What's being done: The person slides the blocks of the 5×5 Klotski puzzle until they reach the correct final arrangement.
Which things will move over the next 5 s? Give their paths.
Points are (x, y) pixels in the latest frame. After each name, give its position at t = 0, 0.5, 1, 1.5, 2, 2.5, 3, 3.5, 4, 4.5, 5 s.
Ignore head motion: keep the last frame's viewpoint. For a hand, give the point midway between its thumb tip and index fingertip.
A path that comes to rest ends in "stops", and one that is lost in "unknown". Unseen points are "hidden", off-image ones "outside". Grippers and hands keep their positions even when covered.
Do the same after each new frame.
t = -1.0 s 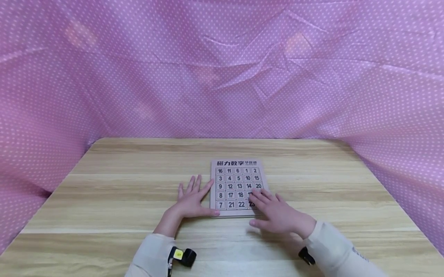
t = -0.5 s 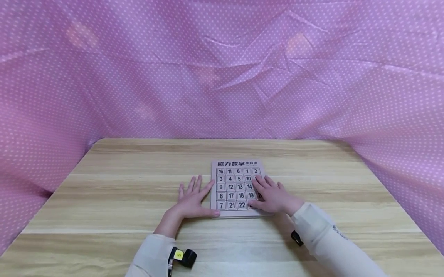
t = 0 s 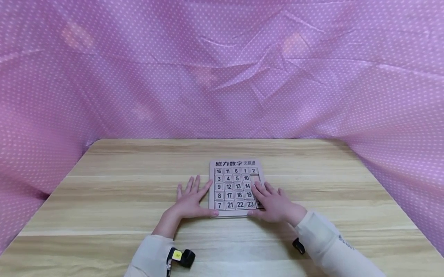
number tile 3: (219, 178) (219, 178) (222, 179) (224, 179) (226, 179) stops
number tile 4: (228, 178) (228, 178) (228, 178) (233, 179) (235, 179) stops
number tile 5: (237, 178) (237, 178) (237, 178) (242, 179) (244, 179) stops
number tile 7: (219, 205) (219, 205) (219, 205) (219, 205) (219, 205) (219, 205) (219, 202) (219, 199) stops

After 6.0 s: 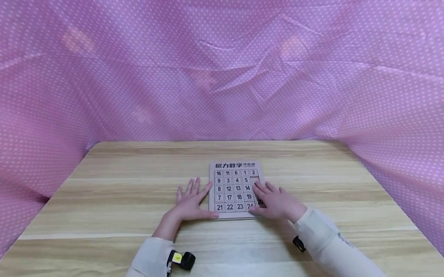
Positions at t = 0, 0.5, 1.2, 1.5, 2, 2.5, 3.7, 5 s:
number tile 21: (219, 207) (219, 207) (219, 207) (219, 207) (219, 207) (219, 207) (219, 199) (219, 197)
number tile 7: (219, 198) (219, 198) (219, 198) (219, 198) (219, 198) (219, 198) (219, 189) (219, 188)
number tile 8: (219, 189) (219, 189) (219, 189) (219, 189) (219, 189) (219, 189) (219, 181) (219, 180)
number tile 9: (219, 181) (219, 181) (219, 181) (221, 180) (224, 180) stops
right hand: (248, 197) (249, 201) (216, 190) unknown

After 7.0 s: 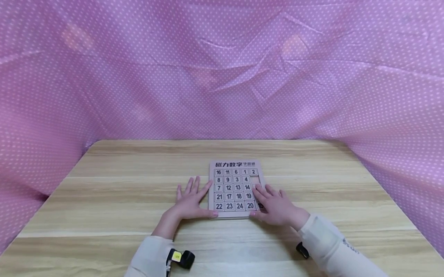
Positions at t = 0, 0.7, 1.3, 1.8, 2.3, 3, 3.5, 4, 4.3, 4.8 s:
number tile 4: (246, 179) (246, 179) (252, 180) (257, 181) stops
number tile 8: (219, 180) (219, 180) (224, 181) (230, 182) stops

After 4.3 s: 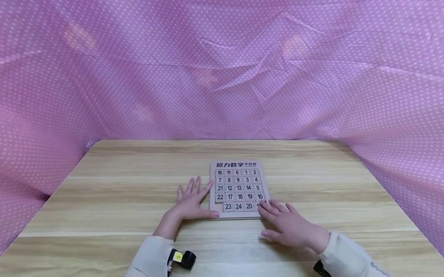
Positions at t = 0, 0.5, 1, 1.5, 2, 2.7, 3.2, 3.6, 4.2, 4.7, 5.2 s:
number tile 3: (247, 180) (247, 180) (247, 180) (247, 180) (247, 180) (247, 180) (247, 180) (251, 180) (257, 180) stops
number tile 7: (220, 180) (220, 180) (220, 180) (220, 180) (220, 180) (220, 180) (220, 180) (224, 180) (229, 180) stops
right hand: (256, 219) (247, 220) (245, 190) (247, 188) (250, 196) (247, 199) (219, 189) unknown

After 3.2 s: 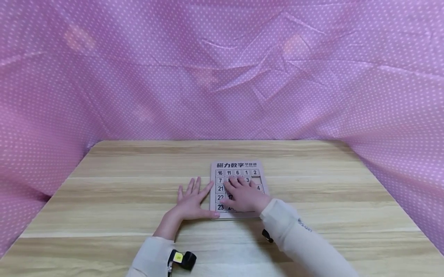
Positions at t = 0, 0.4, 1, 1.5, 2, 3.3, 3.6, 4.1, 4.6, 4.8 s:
number tile 3: (248, 180) (252, 180) (257, 180) stops
number tile 7: (220, 181) (224, 181) (230, 181) stops

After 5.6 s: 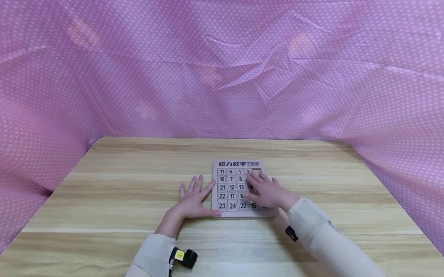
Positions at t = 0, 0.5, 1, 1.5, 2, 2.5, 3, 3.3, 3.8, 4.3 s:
number tile 10: (264, 206) (264, 206) (263, 202) (262, 199) stops
number tile 23: (222, 206) (222, 206) (222, 206) (222, 206) (222, 206) (222, 206) (226, 206) (228, 206) (232, 206) hidden
right hand: (242, 185) (257, 216) (256, 212) unknown

